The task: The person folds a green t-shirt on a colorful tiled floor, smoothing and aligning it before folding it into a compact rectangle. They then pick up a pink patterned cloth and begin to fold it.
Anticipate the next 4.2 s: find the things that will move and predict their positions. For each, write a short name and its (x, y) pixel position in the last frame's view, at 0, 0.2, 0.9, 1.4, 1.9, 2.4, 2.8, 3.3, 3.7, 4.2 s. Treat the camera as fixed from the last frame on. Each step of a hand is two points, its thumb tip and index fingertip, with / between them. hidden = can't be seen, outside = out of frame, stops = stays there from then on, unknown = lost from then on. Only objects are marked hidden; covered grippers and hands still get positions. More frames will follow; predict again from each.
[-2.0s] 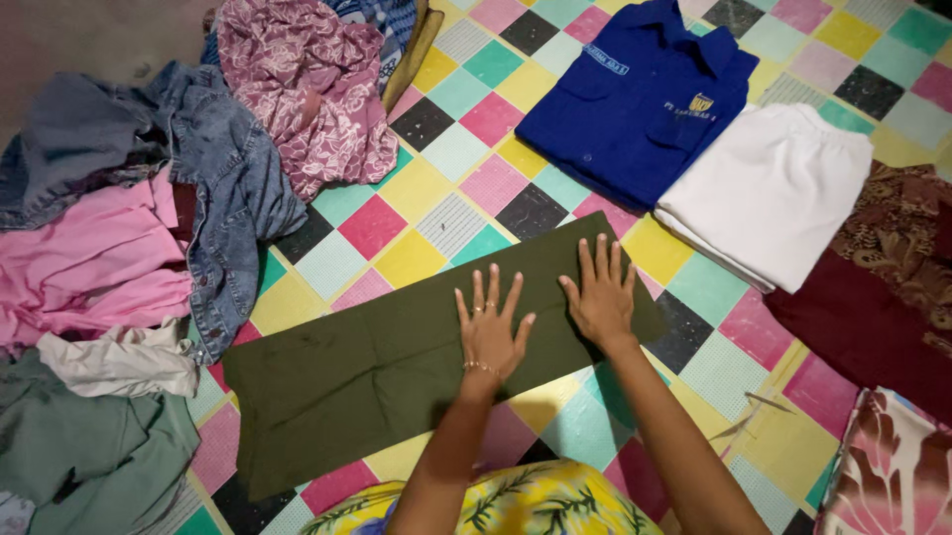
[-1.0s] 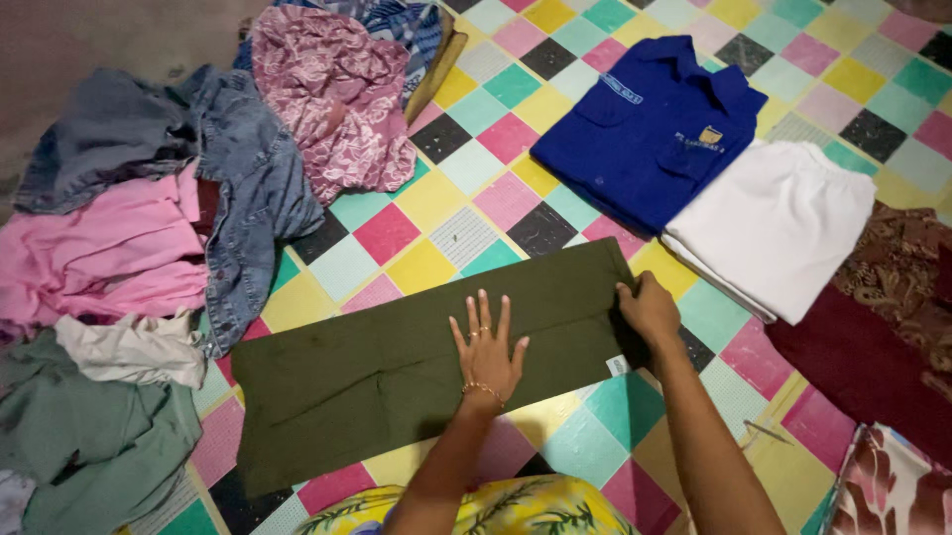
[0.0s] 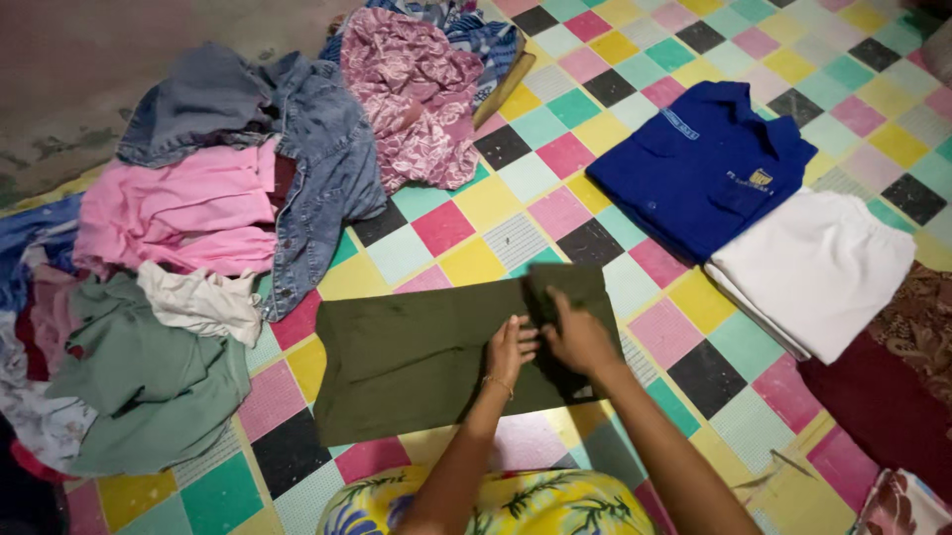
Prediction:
left hand: (513, 317)/(527, 318) (526, 329)/(515, 315) (530, 354)/(525, 323) (561, 363)/(537, 319) (560, 349)/(537, 311) (531, 285)/(532, 265) (525, 281)/(520, 274) (518, 282)/(512, 267) (562, 315)/(534, 272) (572, 353)/(528, 311)
right hand: (548, 329)/(553, 286) (534, 336)/(537, 310) (554, 321)/(579, 283) (556, 313)/(583, 271) (589, 271)/(596, 263) (592, 264)/(582, 260) (607, 273)/(587, 258) (592, 267)/(592, 256) (563, 301)/(582, 264) (596, 307)/(616, 306)

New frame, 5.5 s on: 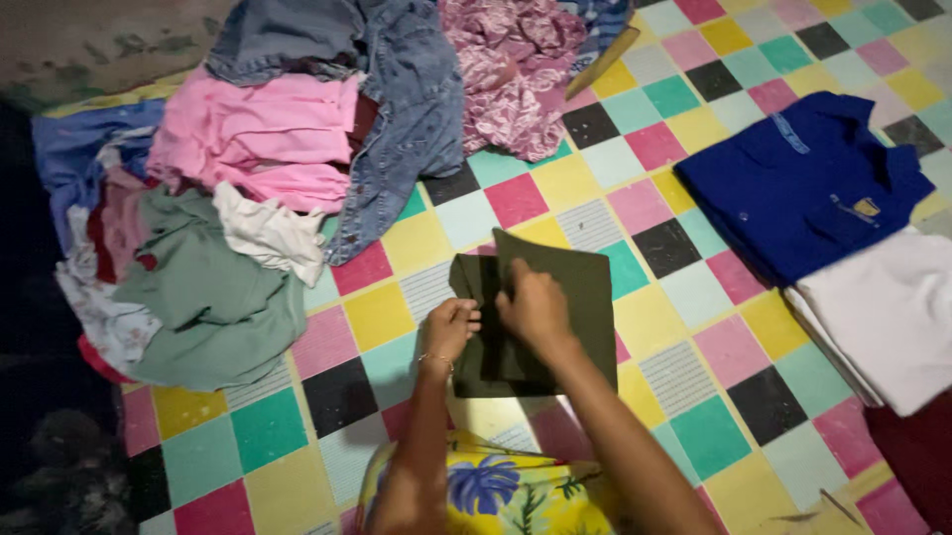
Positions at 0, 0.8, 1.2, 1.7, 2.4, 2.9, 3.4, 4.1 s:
olive green t-shirt: (535, 320) (530, 320) (532, 326) (559, 331) (559, 324) (557, 316) (563, 325) (560, 326)
left hand: (467, 305)/(475, 304) (470, 283)/(459, 287) (475, 281)/(462, 277) (505, 276)/(496, 273) (497, 290)/(475, 270) (490, 349)/(466, 323) (490, 348)/(474, 335) (558, 336)/(535, 282)
right hand: (498, 298)/(513, 277) (604, 282)/(611, 273) (597, 279)/(591, 266) (635, 304)/(630, 291) (630, 286)/(645, 259) (621, 387)/(628, 365) (630, 394)/(627, 385) (576, 317)/(601, 285)

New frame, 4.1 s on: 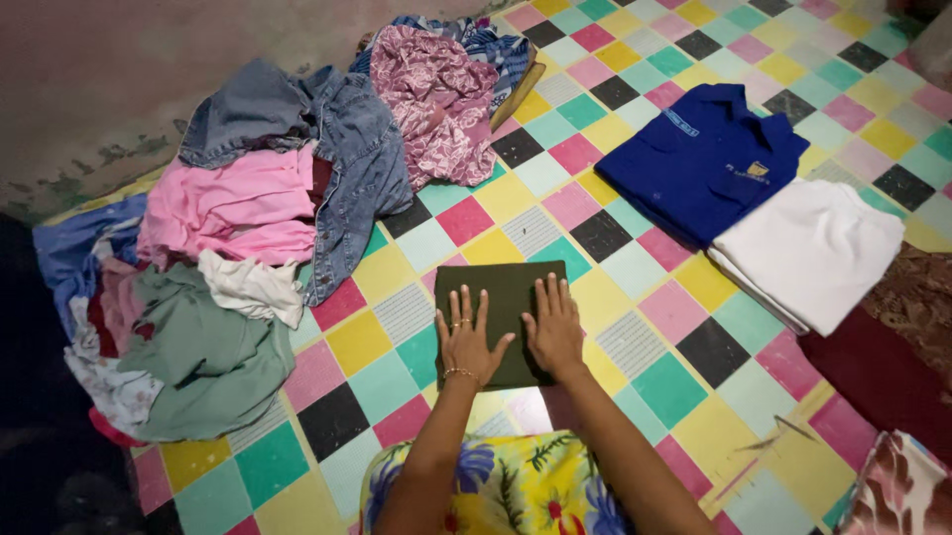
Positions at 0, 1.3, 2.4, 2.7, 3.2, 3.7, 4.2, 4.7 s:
olive green t-shirt: (506, 322) (506, 322) (509, 324) (526, 283) (550, 261) (538, 307) stops
left hand: (511, 334)/(481, 290) (503, 338)/(471, 299) (481, 333)/(480, 331) (468, 273)/(482, 289) (484, 242)/(512, 249) (505, 312)/(488, 285) (543, 321)/(509, 280) (541, 319)/(508, 279)
right hand: (526, 316)/(541, 282) (527, 302)/(544, 268) (552, 310)/(556, 306) (550, 267)/(543, 243) (571, 305)/(536, 287) (561, 314)/(571, 283) (594, 269)/(602, 262) (621, 254)/(627, 257)

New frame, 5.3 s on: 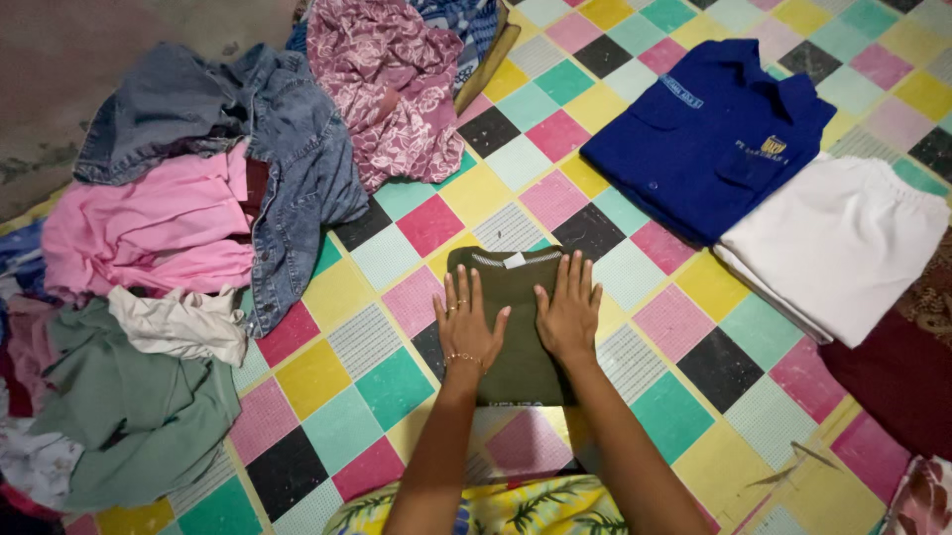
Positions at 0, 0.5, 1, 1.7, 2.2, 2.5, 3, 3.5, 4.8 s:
olive green t-shirt: (518, 327) (530, 321) (534, 319) (588, 327) (840, 356) outside outside outside outside
left hand: (506, 308)/(470, 270) (485, 331)/(458, 303) (477, 347)/(459, 350) (547, 335)/(549, 306) (770, 349)/(785, 311) (936, 352)/outside outside (914, 325)/(913, 321) (851, 359)/(839, 355)
right hand: (537, 286)/(567, 256) (588, 303)/(616, 280) (585, 327)/(604, 325) (638, 334)/(639, 304) (928, 398)/(951, 366) outside outside outside outside

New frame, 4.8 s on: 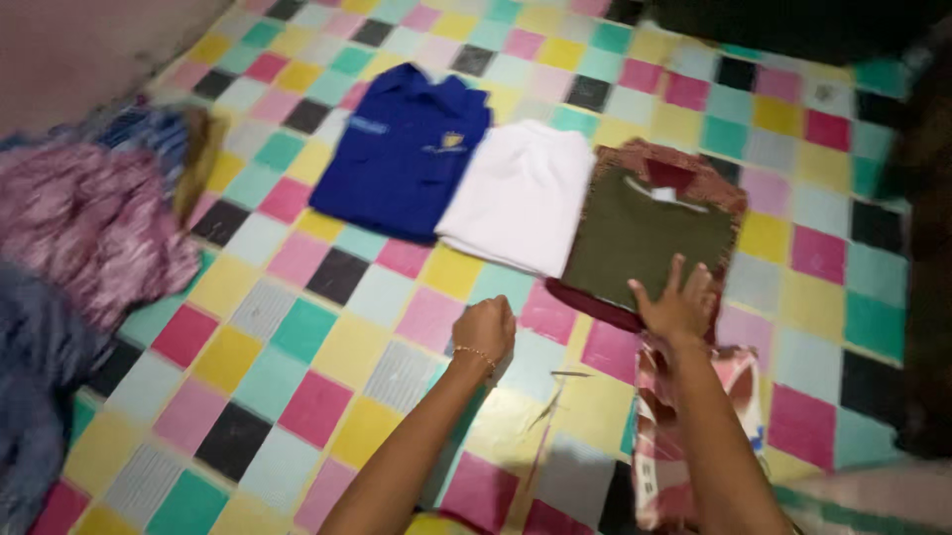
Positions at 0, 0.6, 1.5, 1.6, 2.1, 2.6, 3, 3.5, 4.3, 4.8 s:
pink patterned cloth: (92, 230) (92, 230) (92, 230) (92, 230) (92, 230) (92, 230) (92, 230) (80, 287) (92, 398) (108, 416)
left hand: (510, 319)/(504, 319) (351, 395)/(349, 392) outside outside outside outside outside outside outside (133, 532)/(109, 506)
right hand: (632, 283)/(682, 254) (378, 358)/(401, 306) outside/(110, 529) outside outside (124, 503)/(119, 496) (124, 374)/(113, 354) (101, 473)/(99, 463) outside outside

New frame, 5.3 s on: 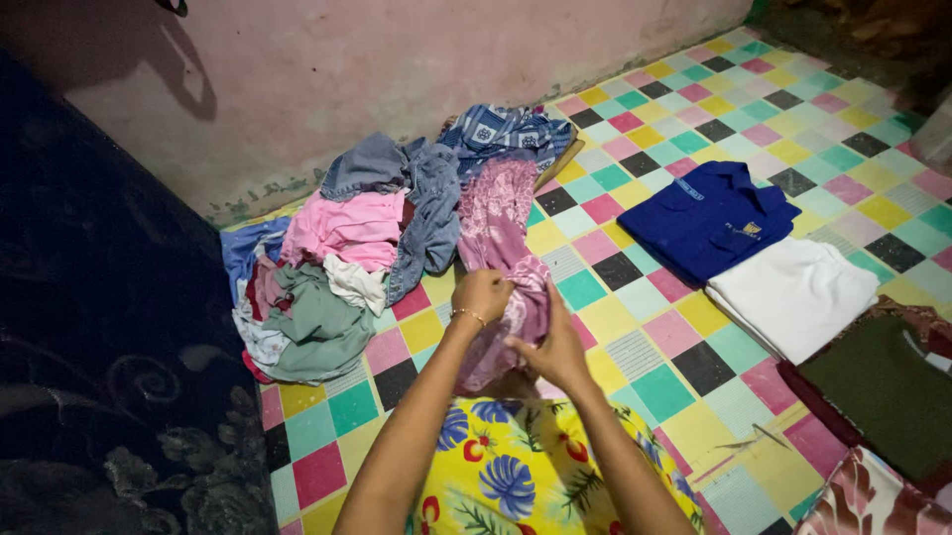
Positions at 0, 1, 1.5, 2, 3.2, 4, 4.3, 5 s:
pink patterned cloth: (500, 275) (557, 295) (535, 322) (534, 335) (540, 340) (533, 347) (541, 341) (522, 351)
left hand: (512, 282)/(501, 285) (483, 289)/(479, 302) (499, 254)/(521, 265) (509, 289)/(516, 292) (533, 364)/(515, 338) (496, 307)/(493, 317) (506, 376)/(498, 341) (471, 363)/(467, 326)
right hand: (509, 340)/(552, 283) (611, 252)/(621, 205) (577, 314)/(582, 291) (543, 337)/(550, 325) (555, 352)/(554, 361) (569, 350)/(565, 331) (592, 315)/(585, 312) (567, 331)/(557, 318)

